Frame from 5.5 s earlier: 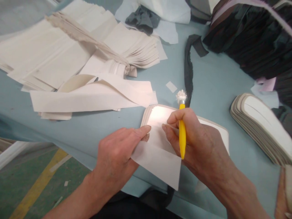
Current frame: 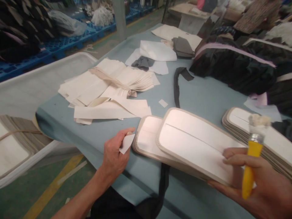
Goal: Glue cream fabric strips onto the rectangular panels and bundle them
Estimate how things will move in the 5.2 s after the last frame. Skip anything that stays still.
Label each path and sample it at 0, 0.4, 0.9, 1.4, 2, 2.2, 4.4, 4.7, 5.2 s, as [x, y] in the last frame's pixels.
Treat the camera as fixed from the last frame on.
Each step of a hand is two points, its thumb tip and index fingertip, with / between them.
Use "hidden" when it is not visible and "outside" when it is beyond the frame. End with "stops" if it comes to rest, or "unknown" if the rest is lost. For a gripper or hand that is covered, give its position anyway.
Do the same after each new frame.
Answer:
yellow-handled glue brush: [253, 155] [207, 145] [206, 143] [214, 153] [178, 140] [172, 138] [260, 172] [237, 175] outside
cream fabric strip: [127, 144] [129, 151] [140, 163] [139, 165] [143, 167] [144, 167] [135, 158] [127, 154] [131, 193]
white rectangular panel with beige border: [201, 145] [181, 143] [175, 141] stops
left hand: [129, 135]/[134, 131] [129, 139]/[136, 133] [141, 148]/[143, 142] [139, 149]/[143, 141] [133, 150]/[142, 143] [134, 152]/[142, 143] [140, 147]/[143, 142] [132, 147]/[136, 139] [130, 164]/[153, 171]
right hand: [206, 170]/[221, 157] [185, 163]/[194, 152] [183, 164]/[192, 152] [216, 154]/[201, 148] [180, 131]/[169, 139] [172, 126]/[165, 137] [236, 153]/[240, 171] [230, 154]/[209, 162] [196, 211]/[187, 203]

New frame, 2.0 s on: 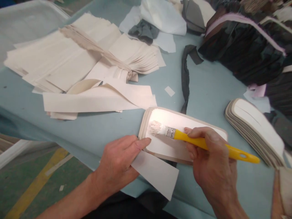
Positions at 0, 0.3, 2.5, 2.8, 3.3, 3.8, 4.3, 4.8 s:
yellow-handled glue brush: [201, 142] [197, 141] [287, 175] outside outside hidden [219, 168] [201, 123]
cream fabric strip: [154, 173] [154, 172] [143, 163] [132, 158] outside outside [176, 179] [177, 149]
left hand: [138, 151]/[150, 143] [139, 152]/[149, 143] [147, 147]/[151, 141] [139, 149]/[141, 138] [153, 195]/[177, 189] outside/[220, 204] [154, 166]/[156, 158] [142, 141]/[141, 128]
right hand: [203, 130]/[187, 139] [199, 127]/[183, 137] [264, 155]/[259, 171] outside/[254, 176] outside unknown

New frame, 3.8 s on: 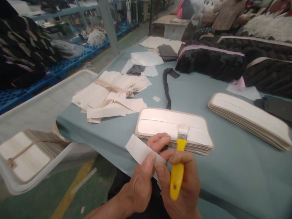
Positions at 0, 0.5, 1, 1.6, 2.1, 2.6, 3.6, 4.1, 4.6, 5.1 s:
yellow-handled glue brush: [179, 161] [169, 125] [166, 109] [166, 107] [167, 108] [166, 108] [165, 110] stops
cream fabric strip: [148, 157] [151, 138] [156, 127] [157, 121] stops
left hand: [150, 154]/[167, 140] [140, 134]/[143, 133] [138, 129]/[137, 122] [137, 130]/[138, 124] [137, 129]/[139, 124] [137, 128]/[139, 124] [140, 129]/[137, 126] stops
right hand: [161, 159]/[170, 166] [155, 132]/[159, 136] [157, 118]/[161, 119] [158, 117]/[162, 116] [158, 117]/[163, 116] [157, 117]/[161, 116] [156, 119]/[161, 118] stops

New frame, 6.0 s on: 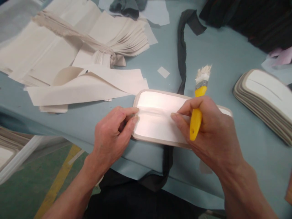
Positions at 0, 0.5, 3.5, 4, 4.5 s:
yellow-handled glue brush: [199, 102] [214, 102] [267, 117] [261, 119] [260, 121]
cream fabric strip: [170, 120] [178, 121] [184, 116] [178, 116] [184, 117]
left hand: [133, 118]/[138, 113] [135, 119]/[138, 110] [134, 120]/[135, 104] unknown
right hand: [177, 116]/[182, 114] [186, 118]/[194, 115] [236, 122]/[246, 125] [233, 122]/[239, 125] [231, 124]/[236, 125]

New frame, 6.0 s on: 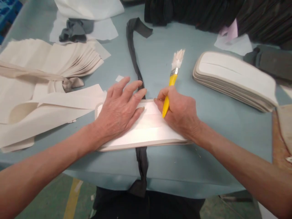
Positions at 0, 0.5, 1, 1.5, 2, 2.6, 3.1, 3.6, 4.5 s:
yellow-handled glue brush: [172, 83] [172, 83] [177, 79] [177, 78] [169, 84] [227, 92] [285, 82] [212, 114] [172, 129]
cream fabric strip: [146, 120] [144, 121] [156, 122] [150, 121] [144, 122] [142, 120] stops
left hand: [141, 108]/[144, 92] [133, 118]/[140, 100] [142, 139]/[162, 126] [124, 154]/[147, 131] [117, 157]/[140, 130] unknown
right hand: [158, 100]/[158, 99] [157, 104]/[161, 102] [167, 96]/[163, 96] [165, 96]/[164, 93] [145, 118]/[156, 101] [194, 110]/[204, 104] [234, 91]/[245, 85] [179, 123]/[194, 116] [151, 146]/[155, 140]

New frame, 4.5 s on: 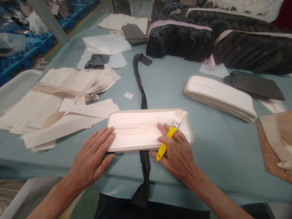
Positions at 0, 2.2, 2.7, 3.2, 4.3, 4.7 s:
yellow-handled glue brush: [171, 134] [245, 93] [250, 82] [249, 101] [172, 118] [214, 132]
white rectangular panel with beige border: [221, 94] [216, 88] [218, 87] [198, 105] [144, 127] [150, 129]
right hand: [154, 149]/[157, 142] [222, 103]/[228, 96] [220, 103]/[235, 91] [211, 132]/[227, 115] [151, 149]/[161, 132] [164, 150]/[188, 143]

